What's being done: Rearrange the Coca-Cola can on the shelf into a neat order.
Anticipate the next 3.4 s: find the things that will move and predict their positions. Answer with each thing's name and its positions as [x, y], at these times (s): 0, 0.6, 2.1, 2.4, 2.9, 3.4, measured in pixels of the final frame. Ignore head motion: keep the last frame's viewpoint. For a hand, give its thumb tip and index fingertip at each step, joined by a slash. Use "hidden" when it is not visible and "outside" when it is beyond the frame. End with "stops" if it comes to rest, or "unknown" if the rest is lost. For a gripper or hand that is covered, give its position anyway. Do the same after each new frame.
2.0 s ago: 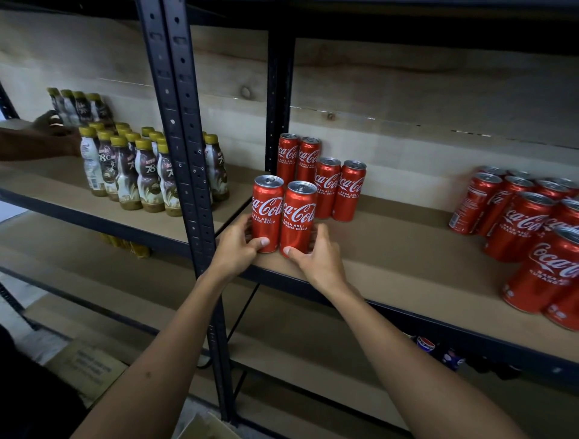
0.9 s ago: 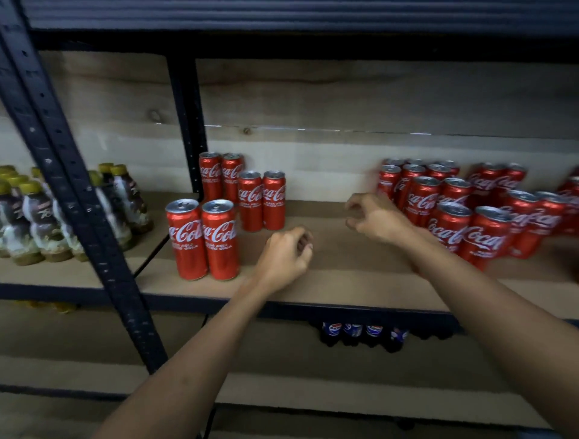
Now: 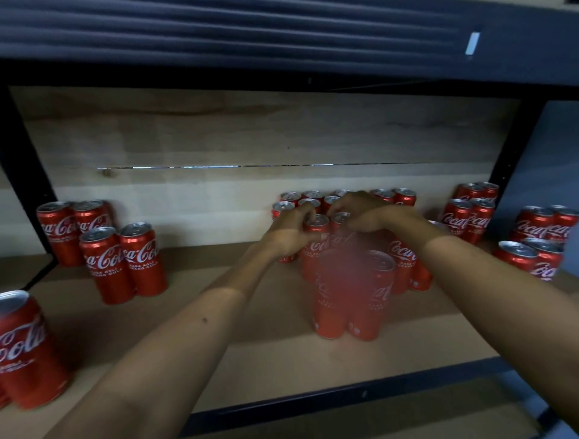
red Coca-Cola can: [316, 246] [235, 275] [193, 309] stops
red Coca-Cola can: [342, 237] [266, 270] [226, 295] stops
red Coca-Cola can: [282, 220] [282, 220] [282, 220] [282, 220] [286, 235] [278, 238]
red Coca-Cola can: [309, 205] [309, 205] [309, 205] [309, 205] [309, 231] [302, 234]
left hand: [324, 236]/[313, 225] [240, 259]/[241, 235] [250, 215]/[245, 200] [286, 205]/[280, 193] [295, 210]/[287, 200] [285, 220]/[283, 213]
right hand: [338, 231]/[327, 213] [258, 251]/[246, 234] [285, 210]/[285, 200] [305, 205]/[305, 198] [303, 215]/[302, 201] [309, 213]/[297, 211]

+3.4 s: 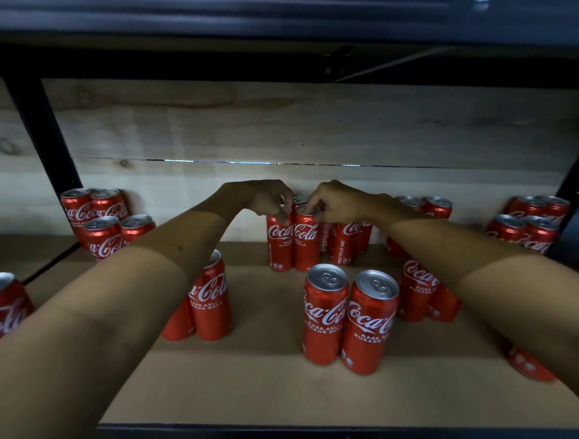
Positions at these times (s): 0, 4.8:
red Coca-Cola can: [280, 243] [236, 240]
red Coca-Cola can: [307, 241] [260, 238]
left hand: [288, 224]/[287, 215] [299, 232]/[302, 219]
right hand: [316, 219]/[304, 215] [329, 237]/[322, 223]

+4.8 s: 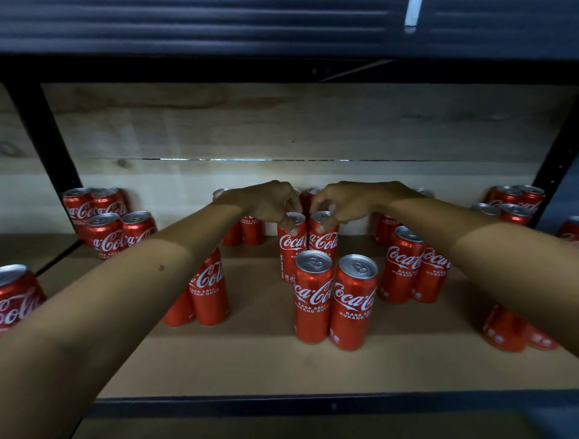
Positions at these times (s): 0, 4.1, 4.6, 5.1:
red Coca-Cola can: [292, 246] [278, 244] stops

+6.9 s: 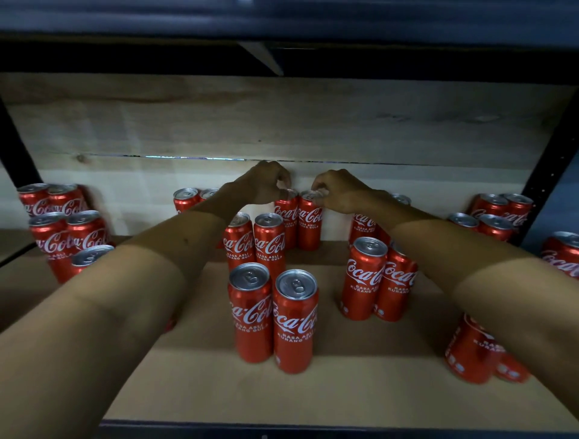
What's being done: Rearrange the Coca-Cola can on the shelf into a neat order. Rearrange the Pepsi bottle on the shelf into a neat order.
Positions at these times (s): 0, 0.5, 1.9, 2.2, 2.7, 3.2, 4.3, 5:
Pepsi bottle: hidden hidden [204, 399] [204, 399] [204, 399] [204, 399] [204, 399] [207, 387]
Pepsi bottle: hidden hidden [281, 405] [281, 405] [281, 405] [281, 405] [286, 394] [280, 404]
left hand: [286, 195]/[286, 188] [253, 192]/[253, 181] outside outside outside/[258, 433] [254, 438]/[259, 432] [221, 412]/[201, 402] [221, 401]/[204, 386]
right hand: [314, 200]/[313, 189] [296, 191]/[305, 181] outside outside [291, 436]/[298, 415] [283, 429]/[293, 412] [282, 418]/[302, 394] [271, 420]/[283, 399]

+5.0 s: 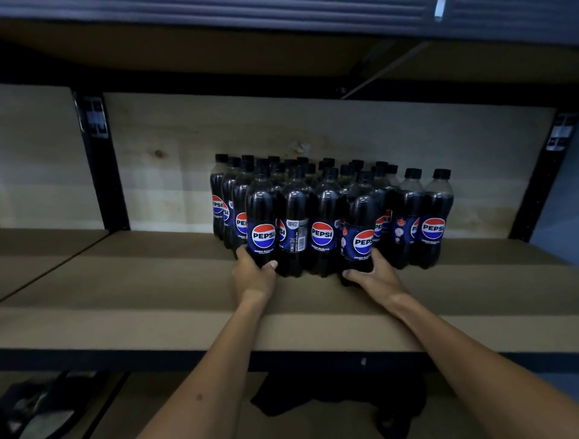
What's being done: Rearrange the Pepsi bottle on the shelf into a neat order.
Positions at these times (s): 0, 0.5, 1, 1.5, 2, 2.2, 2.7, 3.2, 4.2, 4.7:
Pepsi bottle: [262, 222] [282, 235] [286, 236] [296, 237] [436, 239] [493, 237] [503, 213] [503, 204] stops
Pepsi bottle: [360, 228] [337, 239] [332, 241] [338, 239] [493, 243] [551, 241] [546, 216] [535, 207] [541, 208] [571, 199]
left hand: [273, 261]/[250, 247] [290, 278]/[268, 259] [294, 284]/[273, 261] [303, 289]/[281, 267] [435, 290]/[402, 267] [488, 285]/[455, 265] [500, 250]/[474, 233] [503, 237]/[479, 222] [498, 240]/[478, 227] [490, 270]/[475, 262]
right hand: [341, 273]/[352, 254] [314, 287]/[333, 262] [316, 285]/[333, 265] [321, 282]/[338, 261] [449, 287]/[462, 272] [501, 283]/[514, 268] [511, 248]/[521, 239] [508, 233]/[518, 226] [511, 234]/[522, 230] [520, 266]/[526, 266]

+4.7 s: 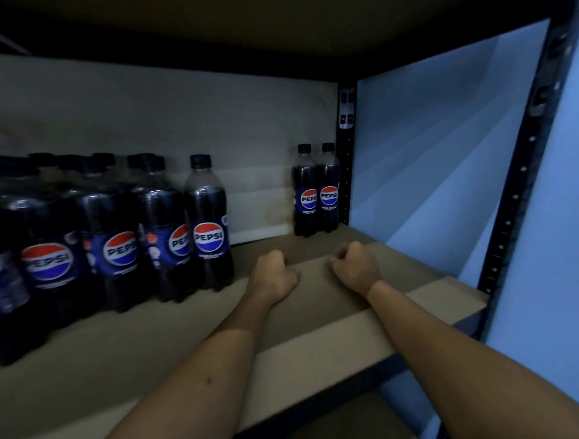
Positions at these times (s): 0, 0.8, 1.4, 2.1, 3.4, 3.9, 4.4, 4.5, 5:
Pepsi bottle: [165, 231] [167, 229] [205, 225] [288, 210] stops
Pepsi bottle: [208, 224] [212, 223] [247, 220] [318, 206] [321, 206] [321, 206] [322, 206] [321, 207] [316, 207]
left hand: [297, 270]/[287, 262] [192, 270]/[153, 266] [222, 265]/[199, 264] [298, 244]/[277, 239] [298, 245]/[280, 240] [299, 245]/[280, 238] [300, 246]/[279, 240] [297, 247]/[275, 246] [162, 282]/[155, 272]
right hand: [329, 256]/[337, 255] [207, 276]/[224, 250] [239, 268]/[248, 244] [308, 243]/[316, 221] [315, 251]/[326, 225] [313, 252]/[325, 224] [312, 252]/[326, 226] [314, 254]/[331, 231] [238, 290]/[250, 271]

